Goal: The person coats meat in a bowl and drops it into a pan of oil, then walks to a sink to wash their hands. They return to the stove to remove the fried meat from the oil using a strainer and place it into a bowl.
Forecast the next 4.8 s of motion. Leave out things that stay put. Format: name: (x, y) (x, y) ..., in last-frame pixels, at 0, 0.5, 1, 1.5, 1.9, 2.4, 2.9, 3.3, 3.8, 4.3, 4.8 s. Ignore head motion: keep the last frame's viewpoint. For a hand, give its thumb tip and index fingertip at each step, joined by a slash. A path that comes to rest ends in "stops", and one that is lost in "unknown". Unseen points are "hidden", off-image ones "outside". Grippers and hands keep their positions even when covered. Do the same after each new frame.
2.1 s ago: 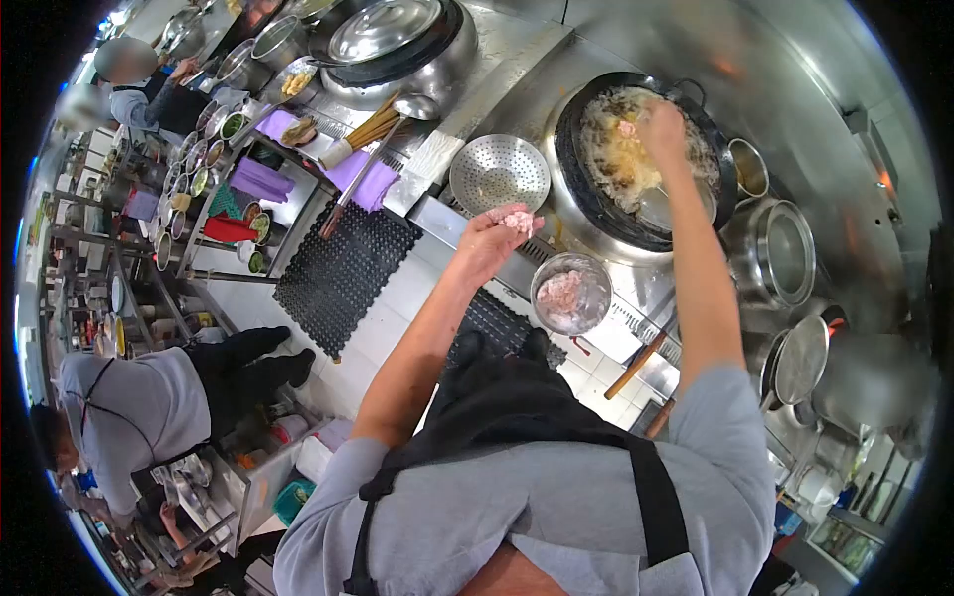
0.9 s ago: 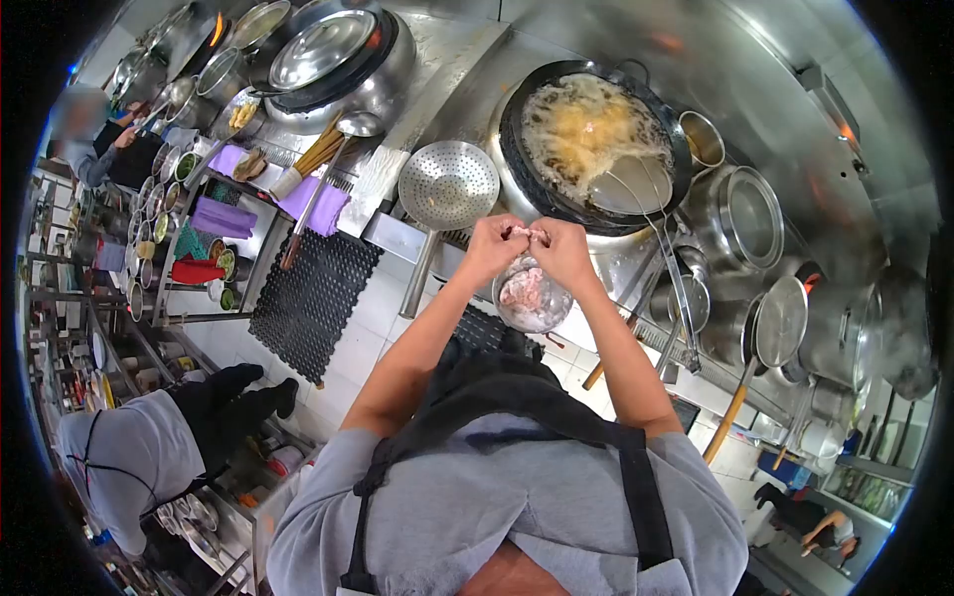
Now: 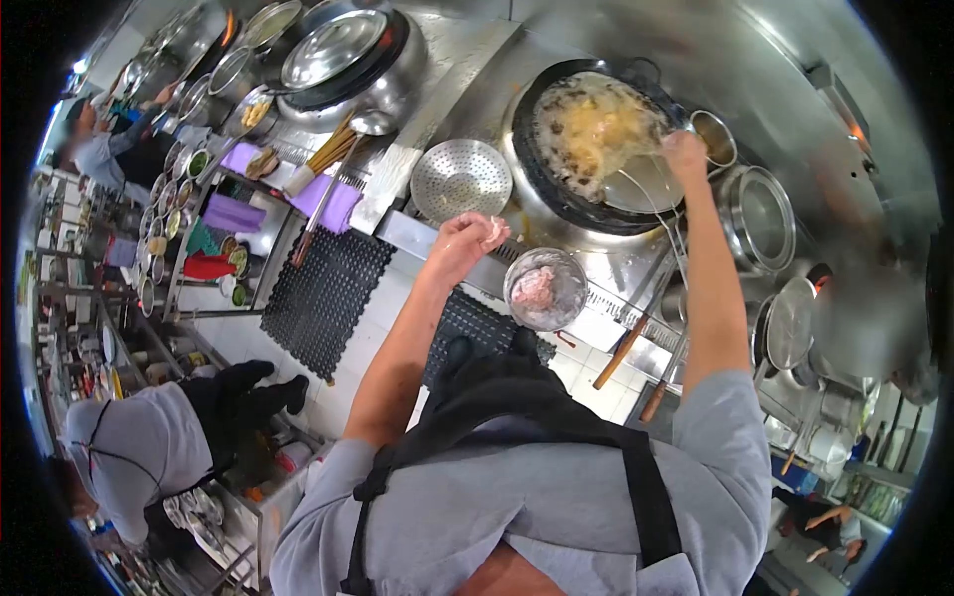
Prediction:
starch-dusted steel bowl: (546, 289) (546, 289) (540, 290) (546, 303) (536, 287) (528, 301) stops
handful of coated raw meat: hidden hidden hidden (545, 284) (578, 285) (545, 274) (533, 274) (522, 269) (533, 277) (540, 269) (504, 266)
left hand: (486, 230)/(487, 224) (501, 212)/(504, 193) (510, 295)/(507, 294) (535, 299)/(539, 271) (522, 279)/(514, 257) (535, 274)/(536, 258) (536, 282)/(542, 271) (524, 273)/(531, 260) (529, 282)/(535, 274) (544, 277)/(550, 265) (509, 257)/(512, 246)
right hand: (667, 141)/(670, 135) (553, 165)/(551, 163) (528, 297)/(532, 284) (544, 292)/(544, 280) (571, 303)/(570, 285) (544, 292)/(541, 265) (542, 281)/(534, 274) (555, 275)/(551, 271) (544, 298)/(550, 296) (552, 283)/(545, 269) (564, 263)/(559, 253)

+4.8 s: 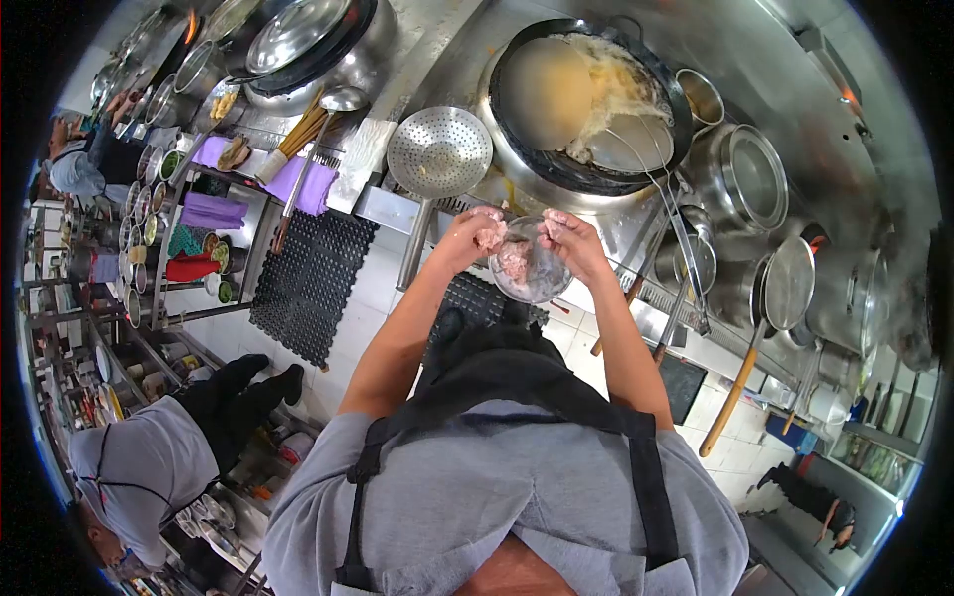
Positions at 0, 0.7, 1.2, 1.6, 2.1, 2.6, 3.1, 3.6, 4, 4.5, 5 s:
handful of coated raw meat: (490, 234) (465, 248) (501, 211) (515, 200) (455, 178) (475, 183) (497, 179) (494, 180) (483, 183) (480, 188) (464, 186)
left hand: (495, 224)/(498, 213) (479, 246)/(479, 243) (506, 211)/(514, 202) (512, 193)/(518, 189) (461, 181)/(467, 172) (493, 191)/(493, 178) (493, 188)/(503, 167) (514, 190)/(513, 180) (498, 194)/(501, 181) (492, 188)/(491, 183) (469, 189)/(474, 179)
right hand: (553, 227)/(547, 216) (569, 98)/(568, 106) (517, 220)/(509, 202) (539, 205)/(532, 184) (566, 128)/(561, 125) (516, 173)/(507, 160) (624, 125)/(619, 113) (528, 187)/(521, 178) (530, 191)/(523, 185) (544, 165)/(541, 153) (535, 129)/(519, 107)

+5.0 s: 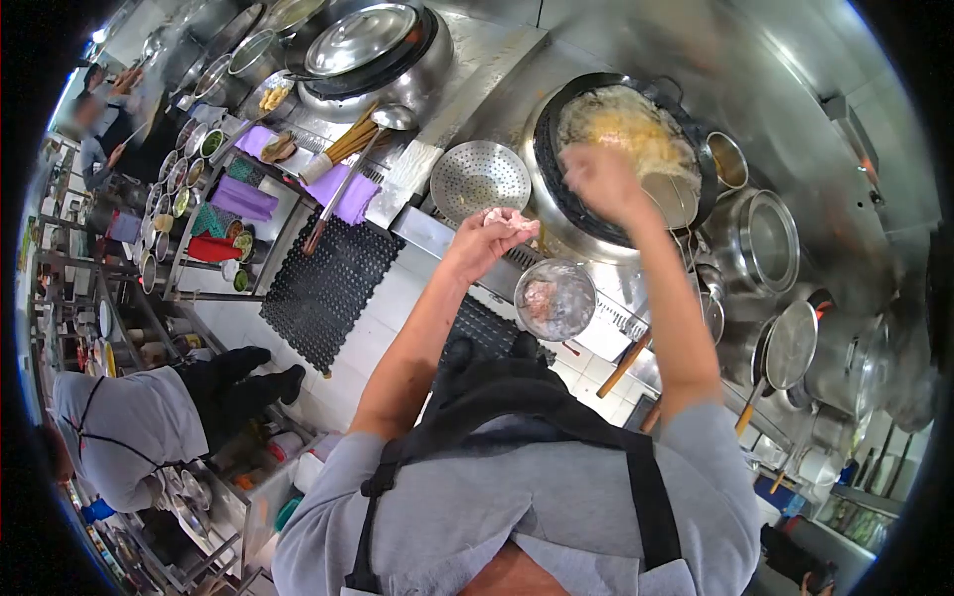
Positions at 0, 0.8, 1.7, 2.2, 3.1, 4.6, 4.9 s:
handful of coated raw meat: (507, 222) (517, 216) (540, 229) (556, 240) (550, 230) hidden hidden
left hand: (511, 225)/(516, 217) (534, 225)/(534, 218) (536, 234)/(540, 227) (556, 254)/(556, 249) (518, 216)/(521, 218) (513, 282)/(508, 282) (514, 275)/(512, 255)
right hand: (580, 180)/(568, 156) (541, 219)/(542, 218) (552, 243)/(550, 226) (570, 251)/(567, 239) (554, 228)/(547, 230) (544, 294)/(545, 269) (546, 284)/(550, 266)

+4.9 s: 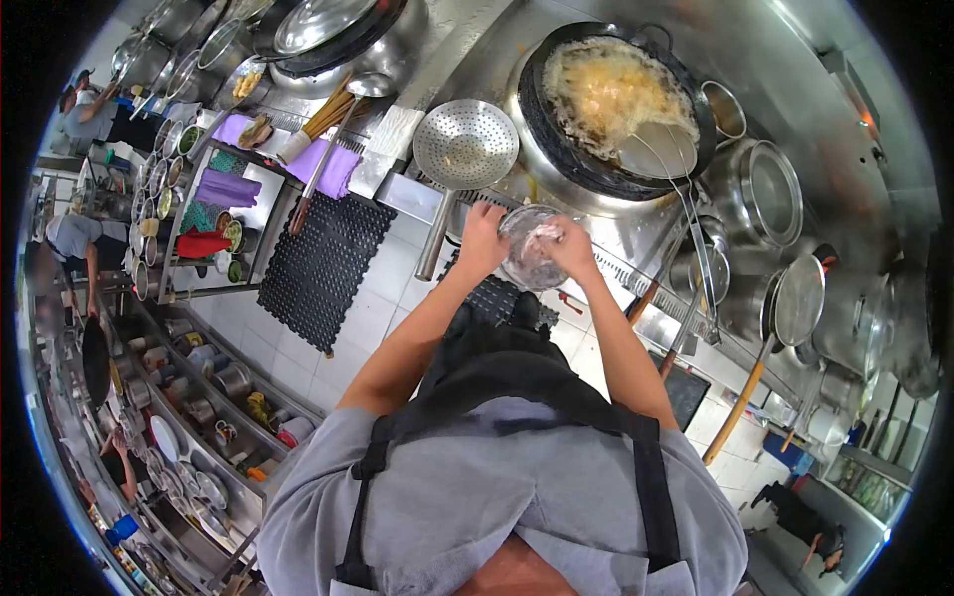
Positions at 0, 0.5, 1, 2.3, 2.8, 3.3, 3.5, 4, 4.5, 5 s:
handful of coated raw meat: (547, 232) (572, 230) (556, 241) (518, 196) (507, 187) (512, 195) (513, 194) (511, 186) (521, 191) (541, 178)
left hand: (507, 234)/(503, 214) (533, 241)/(530, 231) (545, 241)/(550, 226) (524, 200)/(531, 190) (519, 193)/(519, 185) (513, 204)/(519, 185) (519, 198)/(520, 186) (524, 193)/(529, 189) (514, 194)/(519, 174) (539, 185)/(543, 180)
right hand: (542, 241)/(544, 222) (574, 238)/(571, 225) (562, 253)/(555, 233) (541, 209)/(532, 180) (585, 175)/(589, 173) (587, 103)/(580, 93) (614, 60)/(617, 51) (566, 184)/(561, 170) (630, 88)/(629, 77) (547, 185)/(543, 170)

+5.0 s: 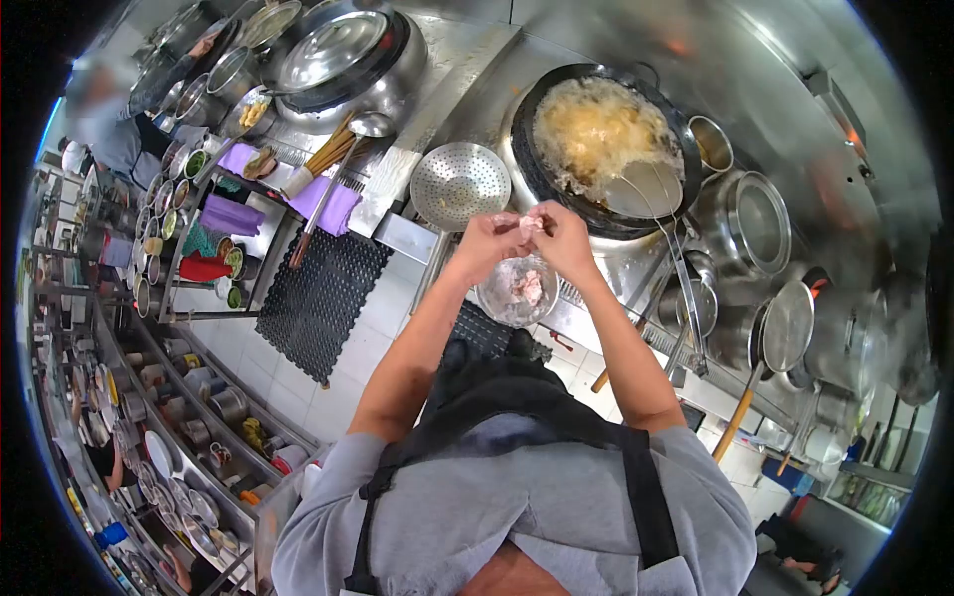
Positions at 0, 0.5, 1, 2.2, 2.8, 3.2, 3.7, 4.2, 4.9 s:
handful of coated raw meat: (531, 288) (531, 288) (531, 287) (514, 268) (527, 265) (500, 256) (523, 249) (525, 244) (524, 241)
left hand: (527, 230)/(531, 225) (532, 247)/(530, 245) (542, 169)/(544, 170) (518, 273)/(523, 260) (529, 281)/(534, 275) (503, 249)/(511, 247) (532, 256)/(540, 247) (524, 251)/(533, 233) (529, 232)/(534, 238)
right hand: (534, 230)/(530, 215) (562, 227)/(558, 221) (560, 290)/(555, 284) (532, 273)/(529, 265) (537, 270)/(529, 257) (637, 170)/(633, 166) (537, 260)/(529, 245) (582, 218)/(580, 202) (558, 236)/(556, 213)

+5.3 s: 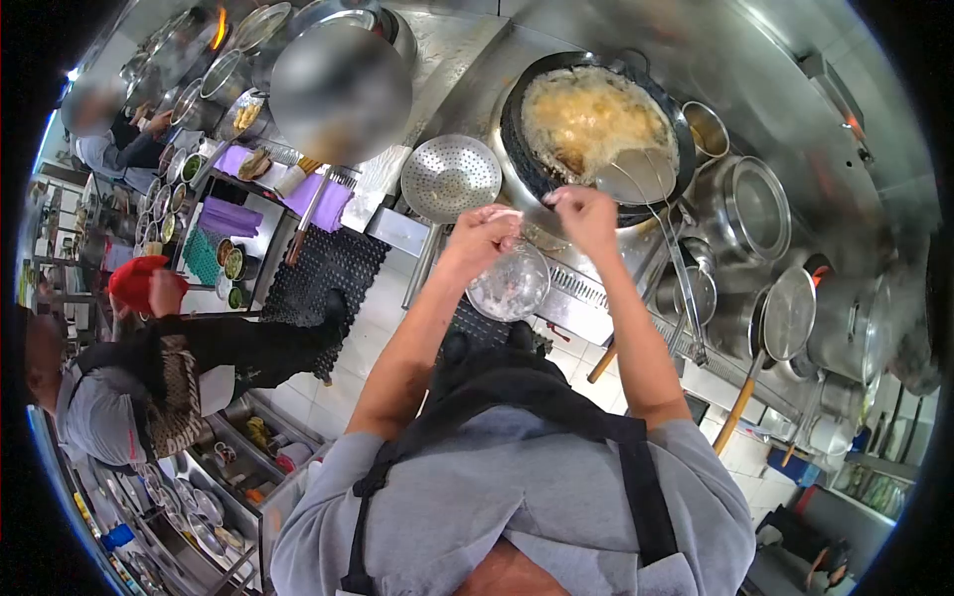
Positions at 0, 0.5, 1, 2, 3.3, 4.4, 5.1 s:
starch-dusted steel bowl: (507, 280) (507, 280) (507, 280) (507, 280) (494, 289) (264, 553) (244, 544)
handful of coated raw meat: (504, 221) (503, 224) (530, 234) (501, 236) hidden hidden hidden
left hand: (514, 221)/(516, 217) (499, 228)/(507, 220) (521, 232)/(519, 232) (495, 223)/(497, 223) (474, 305)/(473, 297) (287, 556)/(287, 553) (263, 552)/(263, 548)
right hand: (564, 197)/(557, 198) (617, 91)/(617, 80) (549, 240)/(543, 233) (621, 108)/(620, 107) (567, 96)/(568, 82) (236, 514)/(242, 511) (216, 525)/(219, 525)

